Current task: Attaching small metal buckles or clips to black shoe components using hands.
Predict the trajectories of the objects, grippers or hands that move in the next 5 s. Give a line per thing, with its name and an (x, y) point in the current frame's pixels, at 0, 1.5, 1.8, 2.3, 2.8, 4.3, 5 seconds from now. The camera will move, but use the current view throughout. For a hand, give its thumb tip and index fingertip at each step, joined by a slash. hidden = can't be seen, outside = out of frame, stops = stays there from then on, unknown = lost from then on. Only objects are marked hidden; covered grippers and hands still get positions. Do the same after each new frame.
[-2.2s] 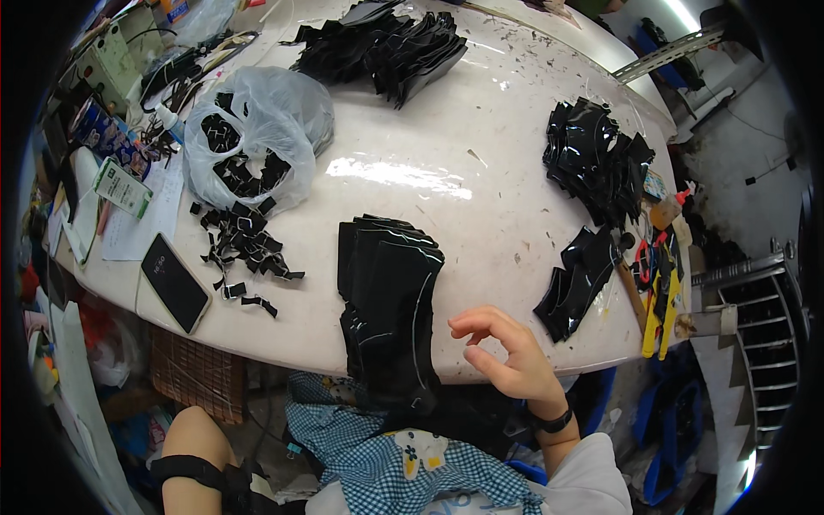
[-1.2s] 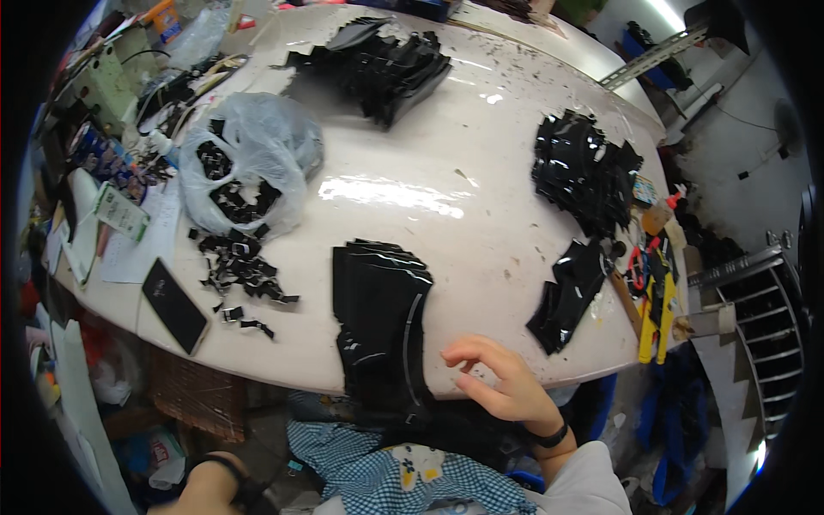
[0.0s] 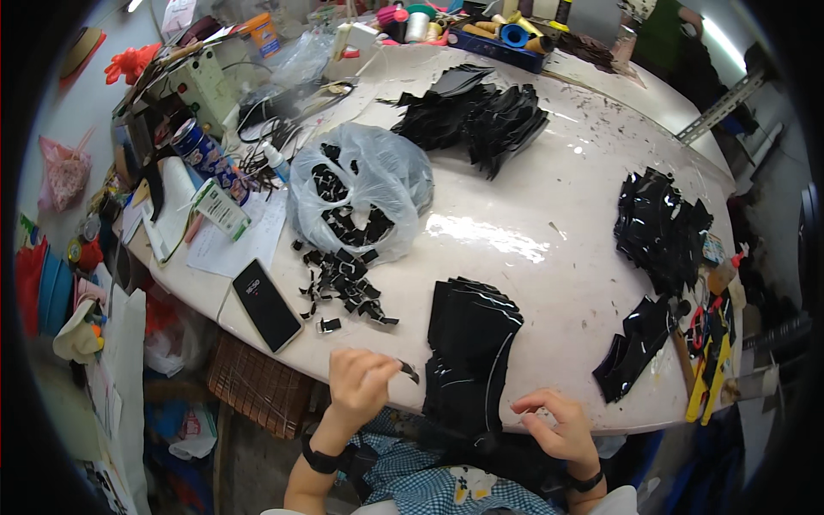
black glossy shoe panel: (470, 360) (470, 360) (475, 376) (491, 431) (486, 440) (473, 447) (490, 442)
metal buckle with black strap: (407, 371) (536, 414) (535, 414) (543, 422) (526, 414) stops
left hand: (383, 364)/(390, 363) (513, 362)/(515, 340) (497, 346)/(494, 326) (506, 420)/(506, 396) (498, 421)/(502, 398) (496, 419)/(505, 411) (495, 425)/(508, 405)
right hand: (527, 417)/(523, 406) (522, 422)/(521, 418) (526, 419)/(526, 420) (527, 434)/(528, 432) (513, 418)/(516, 416) (510, 423)/(517, 406) (514, 418)/(527, 407)

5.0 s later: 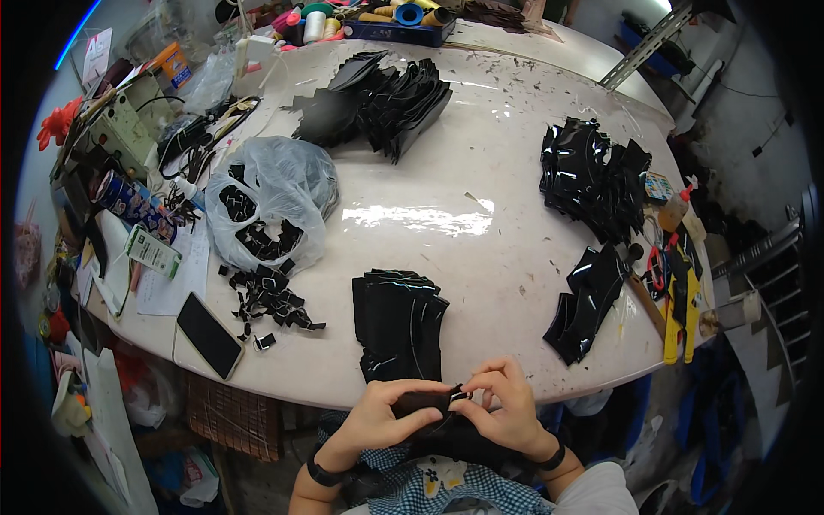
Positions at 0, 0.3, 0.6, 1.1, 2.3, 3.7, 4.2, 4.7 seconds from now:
black glossy shoe panel: (435, 431) (441, 433) (446, 436) (564, 318) (587, 301) stops
black glossy shoe panel: (400, 335) (400, 335) (400, 335) (400, 335) (400, 335) (400, 335) (406, 351) (388, 421)
metal buckle with black strap: (458, 395) (461, 406) (469, 409) hidden hidden hidden hidden hidden
metal buckle with black strap: hidden hidden hidden hidden (408, 383) (485, 391) (480, 391) (505, 401)
left hand: (439, 413)/(448, 390) (440, 415)/(450, 395) (445, 417)/(453, 397) (417, 395)/(426, 371) (400, 380)/(394, 378) (430, 339)/(425, 319) (410, 310)/(399, 282) (395, 401)/(392, 377)
right hand: (459, 402)/(469, 389) (465, 406)/(470, 399) (477, 405)/(476, 396) (578, 340)/(581, 326) (460, 403)/(460, 395) (481, 400)/(484, 396) (479, 399)/(483, 395) (501, 409)/(503, 404)

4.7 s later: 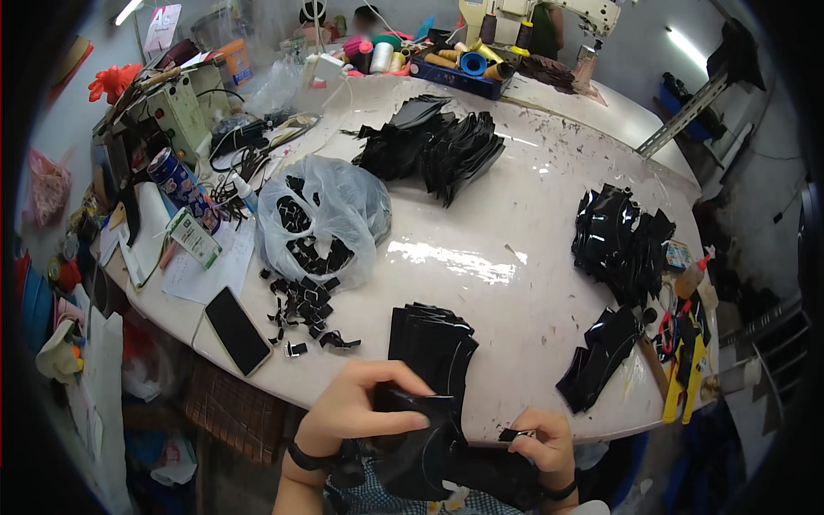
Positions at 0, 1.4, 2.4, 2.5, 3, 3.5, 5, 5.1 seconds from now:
black glossy shoe panel: (415, 438) (441, 442) (437, 459) (436, 458) (457, 432) (466, 443) (593, 354) (593, 354)
metal buckle with black strap: (516, 435) (472, 418) (481, 430) (479, 431) (486, 416) (489, 430) hidden hidden
left hand: (427, 419)/(428, 398) (458, 426)/(454, 408) (459, 427)/(468, 416) (460, 428)/(466, 420) (463, 439)/(472, 413) (461, 437)/(471, 421) (305, 305)/(312, 299) (306, 306)/(313, 300)
right hand: (511, 441)/(514, 437) (469, 422)/(475, 410) (474, 435)/(478, 420) (475, 436)/(477, 423) (480, 423)/(490, 413) (494, 425)/(500, 420) (605, 374)/(609, 370) (597, 376)/(600, 373)

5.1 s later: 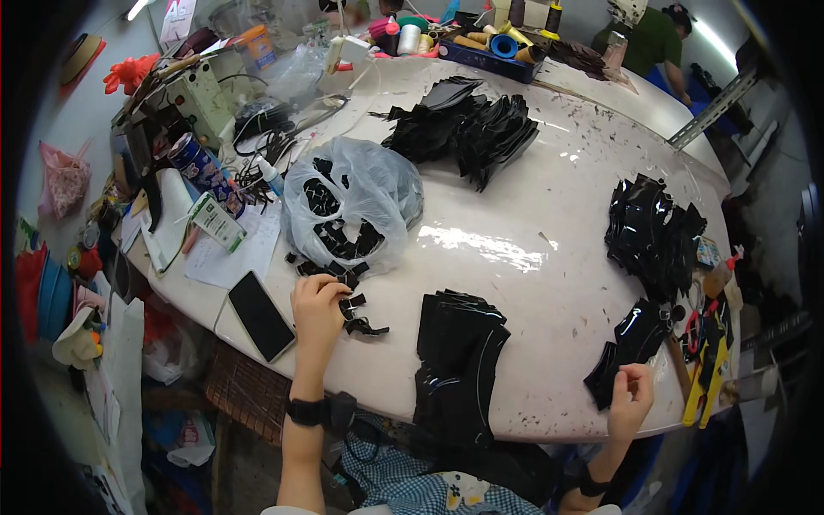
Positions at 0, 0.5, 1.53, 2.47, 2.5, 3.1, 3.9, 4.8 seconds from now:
black glossy shoe panel: (458, 370) (458, 370) (458, 370) (458, 370) (458, 370) (458, 370) (460, 380) (463, 398)
metal buckle with black strap: (342, 291) (427, 344) (498, 433) (517, 445) (517, 445) (518, 439) (507, 440) (530, 369)
left hand: (334, 290)/(341, 284) (411, 354)/(414, 343) (492, 432)/(495, 424) outside/(280, 432) (353, 512)/(293, 428) (487, 336)/(475, 295) (472, 344)/(464, 331) (466, 375)/(467, 357)
right hand: (626, 373)/(629, 371) (531, 411)/(533, 403) (503, 435)/(505, 436) (505, 451)/(514, 450) (507, 451)/(515, 449) (504, 445)/(512, 443) (506, 443)/(511, 442) (532, 367)/(524, 378)

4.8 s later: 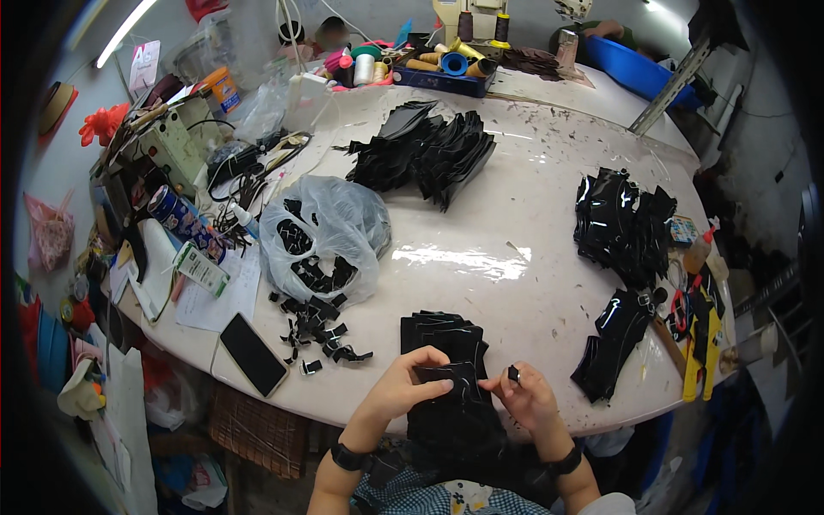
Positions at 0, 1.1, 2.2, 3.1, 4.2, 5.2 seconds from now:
black glossy shoe panel: (451, 409) (453, 452) (480, 459) (453, 455) (512, 404) (609, 342)
metal buckle with black strap: (514, 375) (488, 415) (499, 410) (500, 415) (541, 356) (635, 296)
left hand: (450, 387)/(449, 371) (471, 422)/(471, 405) (486, 434)/(489, 416) (471, 418)/(484, 410) (471, 427)/(481, 389) (383, 384)/(386, 385)
right hand: (515, 372)/(509, 383) (487, 417)/(493, 414) (495, 413)/(498, 401) (494, 425)/(499, 410) (545, 436)/(552, 417) (557, 400)/(558, 392)

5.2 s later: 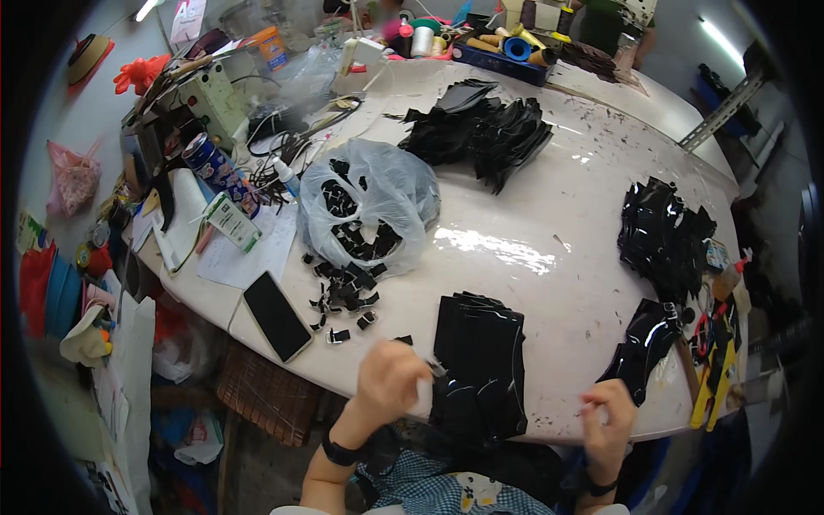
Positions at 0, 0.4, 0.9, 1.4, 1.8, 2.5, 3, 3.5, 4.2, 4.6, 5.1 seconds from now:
black glossy shoe panel: (479, 370) (479, 370) (479, 370) (479, 370) (479, 370) (494, 420) (499, 442) (498, 432) (499, 456) (480, 462) (481, 460)
metal buckle with black strap: (435, 370) (510, 434) (515, 430) (521, 435) (531, 422) (569, 437) (542, 424) (532, 416) (534, 435) (528, 429) (532, 425)
left hand: (417, 365)/(421, 365) (503, 444)/(509, 441) (510, 432)/(517, 421) (507, 434)/(510, 428) (522, 414)/(524, 404) (512, 400)/(514, 378) (513, 429)/(517, 409) (511, 424)/(509, 404) (520, 449)/(520, 438) (509, 434)/(516, 423) (509, 430)/(518, 415)
right hand: (586, 403)/(588, 395) (524, 433)/(510, 459) (515, 435)/(512, 431) (523, 436)/(525, 424) (532, 429)/(537, 421) (568, 437)/(570, 434) (532, 428)/(537, 425) (525, 418)/(533, 403) (526, 431)/(536, 416) (519, 437)/(524, 418) (522, 432)/(528, 417)

